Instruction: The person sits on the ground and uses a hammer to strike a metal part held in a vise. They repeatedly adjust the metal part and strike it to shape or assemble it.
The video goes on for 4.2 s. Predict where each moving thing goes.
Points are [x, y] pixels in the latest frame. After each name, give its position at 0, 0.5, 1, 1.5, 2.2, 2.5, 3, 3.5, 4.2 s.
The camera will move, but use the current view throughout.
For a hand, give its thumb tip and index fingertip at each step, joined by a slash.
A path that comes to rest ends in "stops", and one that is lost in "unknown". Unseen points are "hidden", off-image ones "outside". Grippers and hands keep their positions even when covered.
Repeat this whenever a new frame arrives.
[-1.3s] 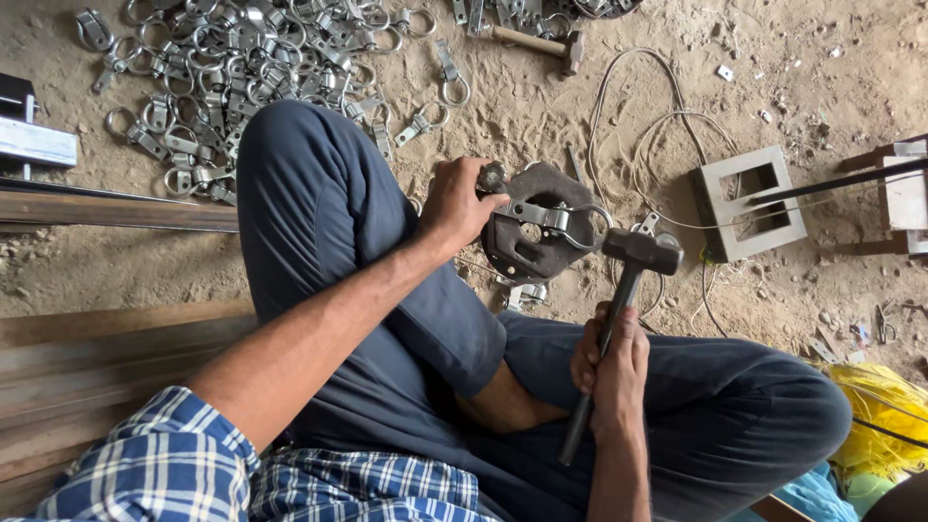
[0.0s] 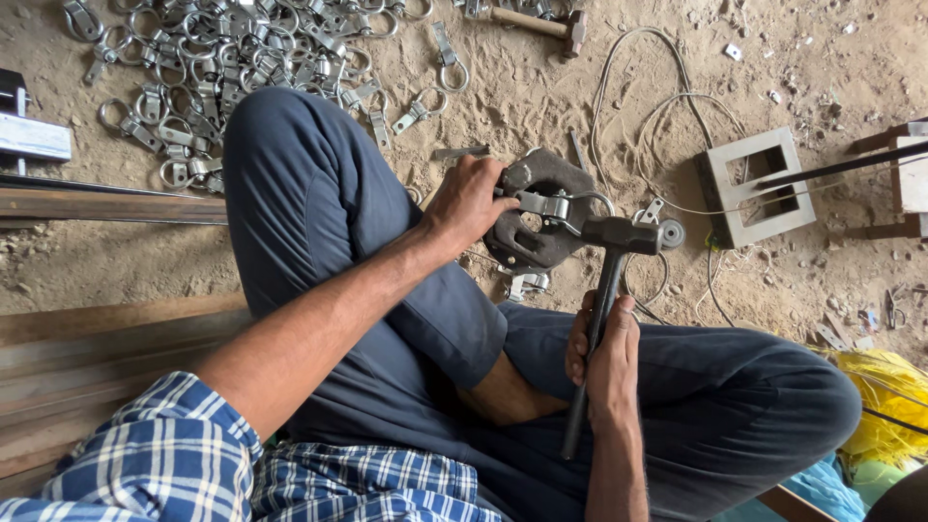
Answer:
steel-handled sledge hammer: [610, 276] [586, 261] [571, 227] [546, 260] [624, 280] [621, 276] [617, 275] [613, 273] [569, 211]
dark metal punch: [513, 178] [533, 186] [529, 188] [508, 219] [484, 164] [487, 164] [502, 168] [520, 178] [527, 180]
left hand: [516, 208]/[501, 179] [521, 208]/[514, 175] [522, 209]/[514, 182] [521, 220]/[518, 196] [504, 190]/[492, 171] [506, 194]/[497, 173] [511, 196]/[497, 175] [515, 201]/[504, 166] [524, 198]/[517, 178]
right hand: [631, 298]/[583, 307] [578, 287]/[574, 306] [563, 266]/[569, 265] [546, 282]/[554, 288] [637, 298]/[601, 303] [631, 292]/[597, 299] unknown

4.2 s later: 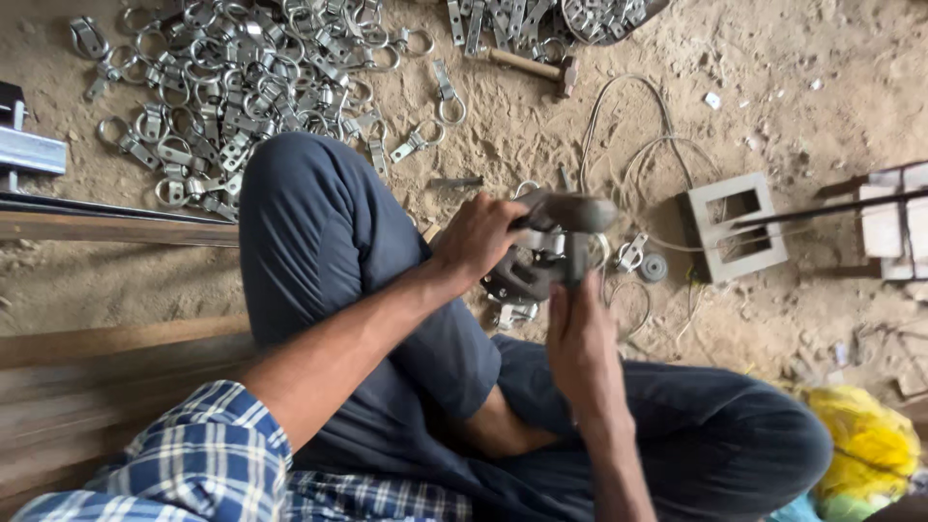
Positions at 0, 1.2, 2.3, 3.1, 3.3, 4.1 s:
steel-handled sledge hammer: [576, 255] [624, 313] [621, 312] [594, 299] stops
dark metal punch: [531, 219] [507, 196] [498, 216] [512, 221] [512, 222] [502, 214]
left hand: [528, 236]/[521, 216] [514, 225]/[496, 206] [509, 242]/[494, 211] [514, 244]/[499, 216] [514, 246]/[501, 226] [515, 239]/[508, 218]
right hand: [573, 295]/[578, 292] [638, 326]/[601, 330] [635, 322]/[598, 327] [603, 311]/[574, 324] [591, 315]/[570, 323] [586, 314]/[578, 321]

